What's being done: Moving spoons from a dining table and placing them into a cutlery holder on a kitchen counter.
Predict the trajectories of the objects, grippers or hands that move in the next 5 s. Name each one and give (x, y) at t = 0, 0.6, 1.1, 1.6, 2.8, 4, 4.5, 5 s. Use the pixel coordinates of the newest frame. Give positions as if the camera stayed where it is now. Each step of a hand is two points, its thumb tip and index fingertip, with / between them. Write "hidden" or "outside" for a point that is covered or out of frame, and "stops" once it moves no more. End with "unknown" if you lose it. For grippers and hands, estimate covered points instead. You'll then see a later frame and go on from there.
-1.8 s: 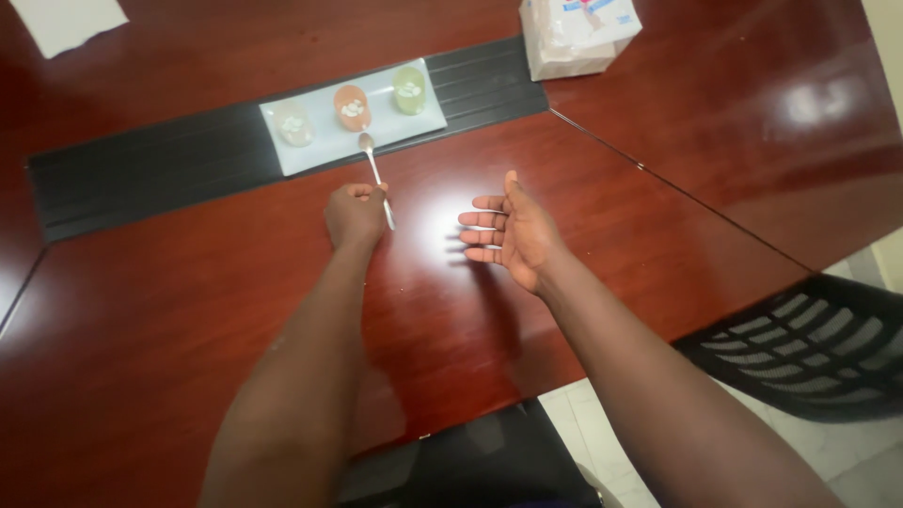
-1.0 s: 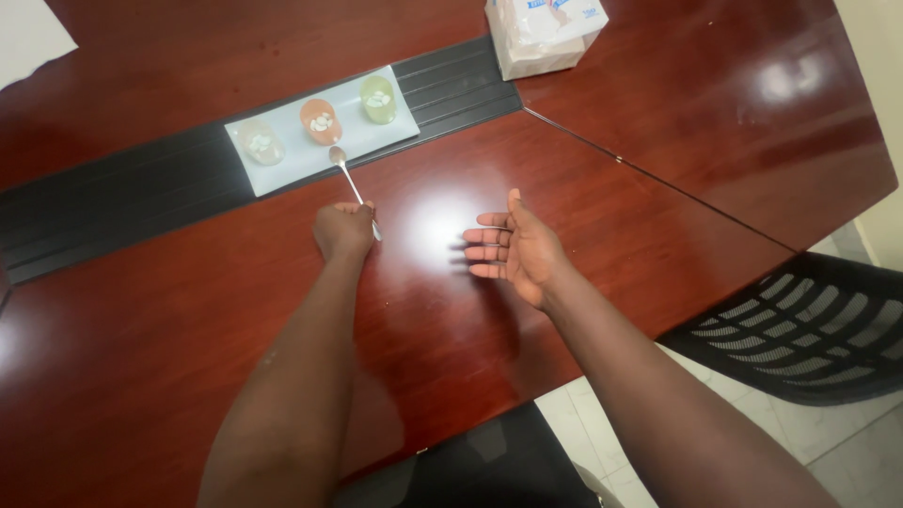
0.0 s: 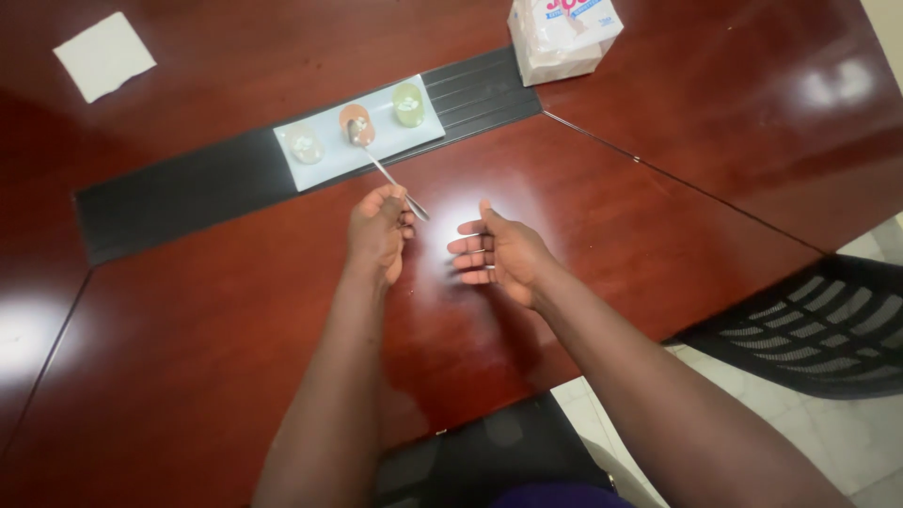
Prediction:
long metal spoon: (385, 171) (397, 226) (408, 335) (434, 477) outside outside outside outside
left hand: (401, 195)/(405, 188) (421, 249)/(424, 249) (422, 366)/(424, 339) outside/(451, 494) outside outside outside outside
right hand: (489, 199)/(464, 229) (461, 259)/(453, 292) (497, 354)/(499, 364) (530, 466)/(532, 463) outside outside outside outside

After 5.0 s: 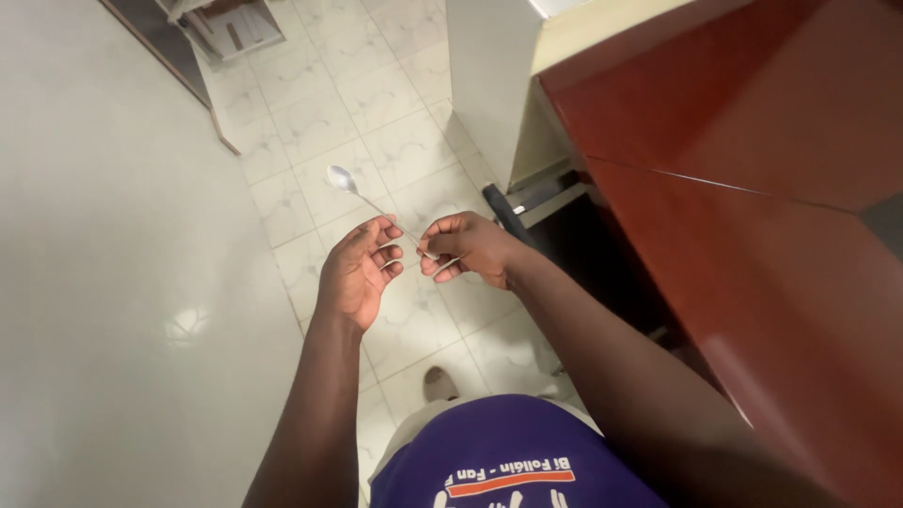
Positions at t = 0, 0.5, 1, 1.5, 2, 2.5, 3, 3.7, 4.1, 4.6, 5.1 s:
long metal spoon: (385, 214) (335, 181) (318, 103) (349, 34) outside outside outside outside outside outside outside
left hand: (375, 221)/(387, 219) (326, 189)/(341, 188) (315, 117)/(329, 119) (331, 28)/(346, 36) outside outside outside outside outside outside outside
right hand: (427, 247)/(424, 250) (366, 216)/(366, 221) (342, 133)/(341, 137) (370, 64)/(369, 69) (363, 15)/(363, 23) outside outside outside outside outside outside

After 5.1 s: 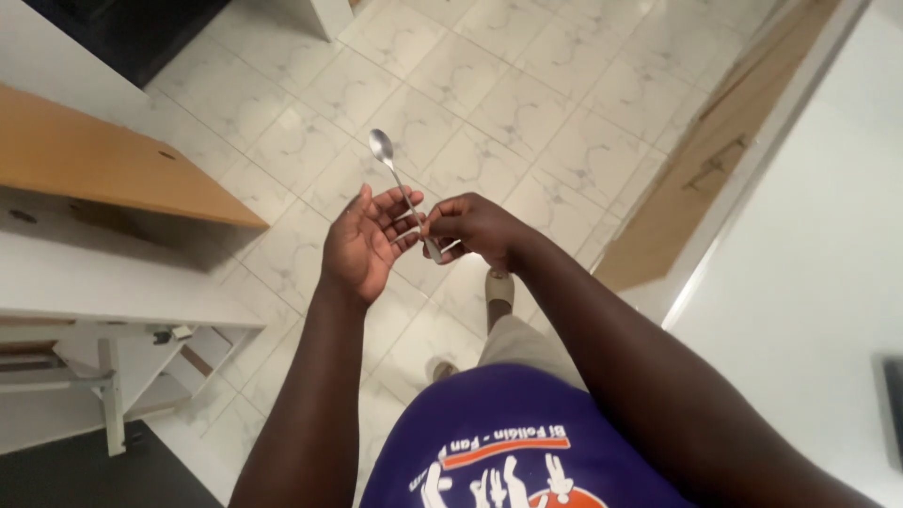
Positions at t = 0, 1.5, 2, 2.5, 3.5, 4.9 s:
long metal spoon: (408, 199) outside outside outside outside outside
left hand: (361, 183)/(405, 186) outside outside outside outside outside
right hand: (424, 231)/(427, 236) outside outside outside outside outside

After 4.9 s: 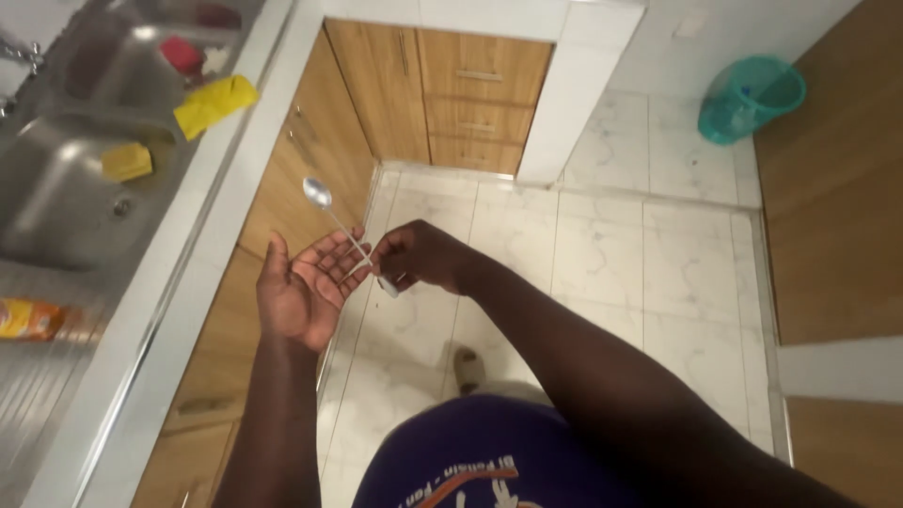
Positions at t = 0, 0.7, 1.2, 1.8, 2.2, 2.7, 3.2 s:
long metal spoon: (351, 238) (276, 120) (281, 69) outside outside outside outside
left hand: (263, 234)/(343, 233) (190, 95)/(268, 110) (205, 35)/(276, 56) outside outside outside outside
right hand: (378, 271)/(377, 270) (295, 142)/(299, 149) (294, 90)/(299, 97) outside outside outside outside

